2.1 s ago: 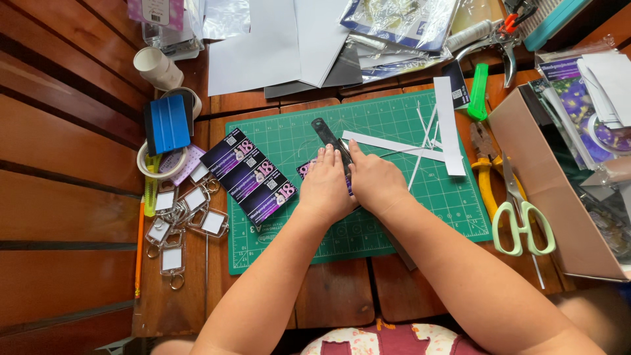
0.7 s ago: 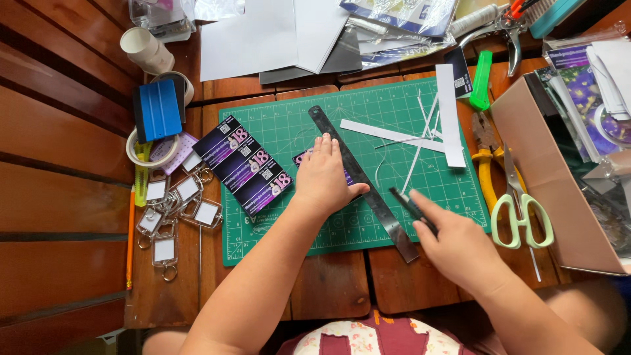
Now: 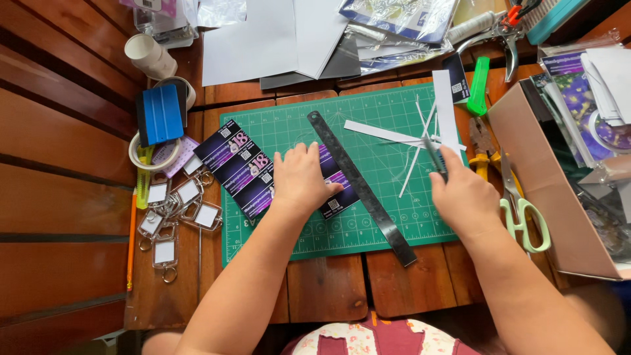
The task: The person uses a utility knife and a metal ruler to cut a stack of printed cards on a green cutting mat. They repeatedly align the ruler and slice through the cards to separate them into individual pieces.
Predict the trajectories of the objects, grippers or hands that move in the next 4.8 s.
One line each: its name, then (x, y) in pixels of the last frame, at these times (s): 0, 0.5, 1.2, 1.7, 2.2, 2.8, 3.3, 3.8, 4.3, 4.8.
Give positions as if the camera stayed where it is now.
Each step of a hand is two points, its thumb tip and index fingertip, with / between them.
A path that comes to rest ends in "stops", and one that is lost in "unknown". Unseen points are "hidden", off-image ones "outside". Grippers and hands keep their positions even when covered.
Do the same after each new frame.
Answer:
metal ruler: (362, 188) (357, 195) (372, 184) (373, 181) (365, 196) (354, 187) (373, 192) (422, 169) (422, 174) (361, 173)
utility knife with blue and black grip: (437, 160) (408, 237) (423, 226) (417, 231) (403, 247) (400, 247) (418, 247) (466, 247) (467, 247) (397, 220)
purple and black printed card piece: (331, 187) (348, 188) (324, 189) (326, 190) (309, 188) (322, 183) (322, 183) (322, 183) (328, 180) (322, 175)
left hand: (341, 190)/(313, 146) (327, 180)/(317, 162) (302, 191)/(300, 176) (322, 191)/(312, 171) (360, 191)/(344, 161) (312, 163)/(296, 143) (290, 151)/(275, 134) (368, 146)/(331, 123) (359, 189)/(330, 155) (335, 165)/(321, 142)
right hand: (434, 175)/(442, 151) (394, 260)/(404, 226) (407, 256)/(410, 243) (404, 248)/(407, 226) (399, 262)/(397, 226) (392, 261)/(387, 223) (405, 262)/(400, 231) (446, 258)/(446, 221) (449, 260)/(447, 223) (395, 236)/(391, 203)

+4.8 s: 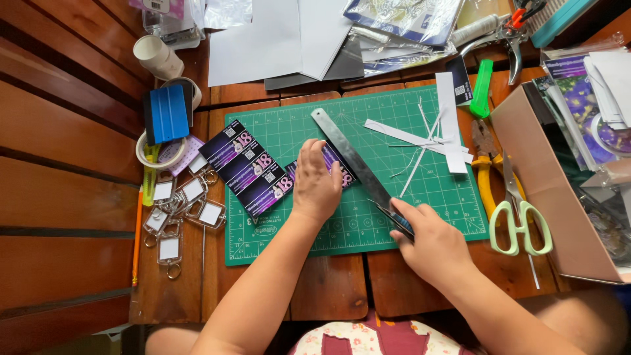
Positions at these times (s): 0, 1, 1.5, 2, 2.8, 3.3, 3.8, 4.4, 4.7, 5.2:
utility knife with blue and black grip: (398, 221) (389, 210) (388, 212) (389, 212) (389, 211) (402, 204) (364, 141) (349, 145) (348, 146) (355, 156)
purple and black printed card piece: (323, 174) (332, 151) (344, 144) (345, 146) (346, 147) (340, 149) (311, 159) (299, 161) stops
left hand: (338, 165)/(324, 142) (363, 174)/(338, 138) (363, 173)/(339, 137) (363, 173)/(339, 138) (362, 173)/(339, 138) (362, 175)/(339, 139) (360, 176)/(336, 139) (356, 167)/(336, 138) (355, 165)/(337, 139) (359, 175)/(336, 139)
right hand: (396, 237)/(392, 204) (389, 224)/(386, 196) (388, 224)/(386, 197) (389, 225)/(387, 201) (389, 225)/(388, 201) (394, 220)/(392, 190) (368, 152)/(364, 128) (355, 156)/(351, 133) (354, 157)/(347, 134) (364, 166)/(357, 143)

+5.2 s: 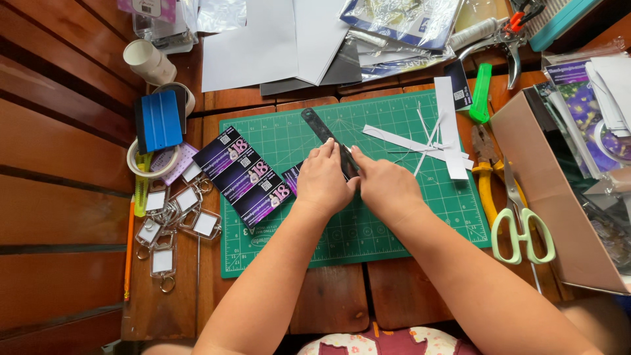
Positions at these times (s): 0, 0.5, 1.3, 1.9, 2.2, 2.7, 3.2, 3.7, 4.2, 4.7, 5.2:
metal ruler: (356, 181) (358, 180) (361, 181) (358, 178) (354, 179) (347, 167) (338, 187) stops
utility knife with blue and black grip: (353, 164) (382, 196) (392, 166) (405, 218) (393, 218) (394, 215) (382, 234) (380, 236) stops
purple and black printed card piece: (294, 178) (295, 178) (322, 180) (318, 184) (323, 184) (330, 169) stops
left hand: (357, 182)/(334, 146) (360, 182)/(333, 145) (347, 188)/(321, 155) (333, 206)/(315, 172) (334, 204)/(316, 171) (332, 179)/(320, 163) (330, 188)/(314, 162) (337, 190)/(315, 160) (338, 188)/(314, 154) stops
right hand: (363, 173)/(355, 150) (392, 209)/(381, 183) (400, 181)/(391, 155) (396, 243)/(408, 212) (393, 239)/(398, 221) (383, 236)/(389, 206) (378, 251)/(377, 221) stops

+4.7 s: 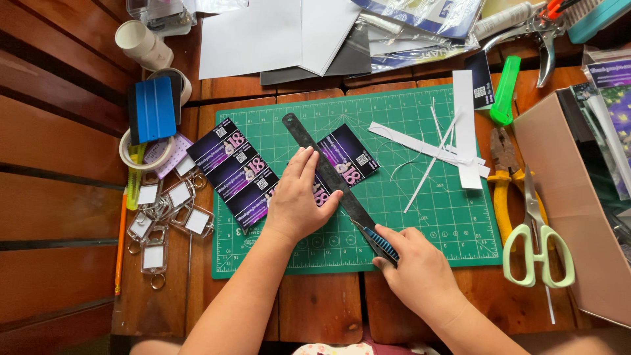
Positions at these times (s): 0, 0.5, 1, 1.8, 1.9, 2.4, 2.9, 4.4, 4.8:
utility knife with blue and black grip: (382, 243) (379, 247) (379, 246) (377, 197) (357, 179) (330, 160) (326, 162) (400, 242) (398, 243)
purple and black printed card piece: (331, 169) (331, 170) (332, 170) (329, 172) (330, 171) (333, 164) (332, 166) (314, 191) (315, 191)
right hand: (376, 261)/(378, 226) (376, 261)/(377, 226) (378, 258)/(377, 226) (373, 215)/(369, 185) (358, 193)/(355, 159) (334, 178)/(331, 147) (332, 177)/(326, 149) (389, 271)/(406, 236) (391, 270)/(401, 242)

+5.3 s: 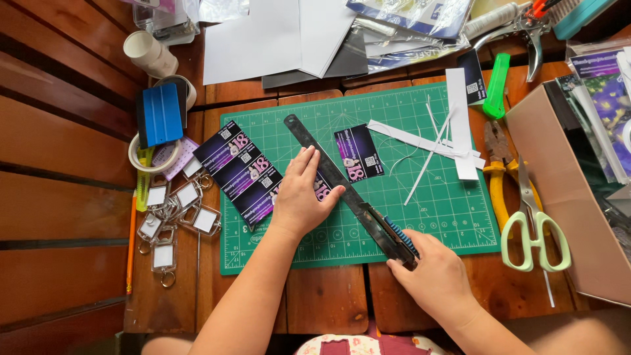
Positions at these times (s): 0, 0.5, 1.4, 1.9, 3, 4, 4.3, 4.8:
utility knife with blue and black grip: (397, 235) (397, 235) (398, 236) (397, 236) (398, 238) (380, 184) (332, 158) (328, 158)
right hand: (393, 262)/(402, 233) (393, 263)/(403, 233) (392, 263)/(403, 234) (392, 264)/(402, 235) (393, 264)/(403, 236) (380, 205)/(380, 179) (339, 177)/(335, 147) (335, 175)/(327, 147)

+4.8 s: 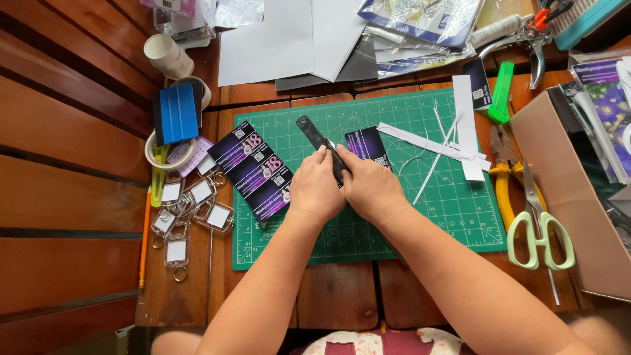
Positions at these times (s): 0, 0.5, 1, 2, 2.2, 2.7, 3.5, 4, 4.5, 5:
utility knife with blue and black grip: (338, 158) (357, 179) (393, 215) hidden hidden (432, 226) (432, 226) (432, 226) (430, 227) (375, 233)
purple and black printed card piece: hidden hidden hidden (321, 175) (296, 166) (316, 152) (361, 163) hidden hidden hidden
purple and black printed card: (368, 148) (368, 148) (368, 148) (365, 153) (365, 153) (372, 133) (369, 156) hidden hidden hidden
left hand: (345, 178)/(328, 152) (351, 189)/(327, 152) (353, 189)/(328, 153) (313, 161)/(299, 139) (289, 148)/(280, 132) (296, 142)/(295, 135) (339, 141)/(341, 135) (258, 166)/(249, 157) (240, 179)/(228, 171) (247, 158)/(227, 138)
right hand: (346, 174)/(338, 147) (364, 196)/(354, 168) (395, 227)/(386, 200) (364, 153)/(374, 133) (358, 165)/(382, 131) (381, 122)/(378, 117) (377, 173)/(376, 136) outside (447, 236)/(447, 205) (383, 244)/(397, 219)

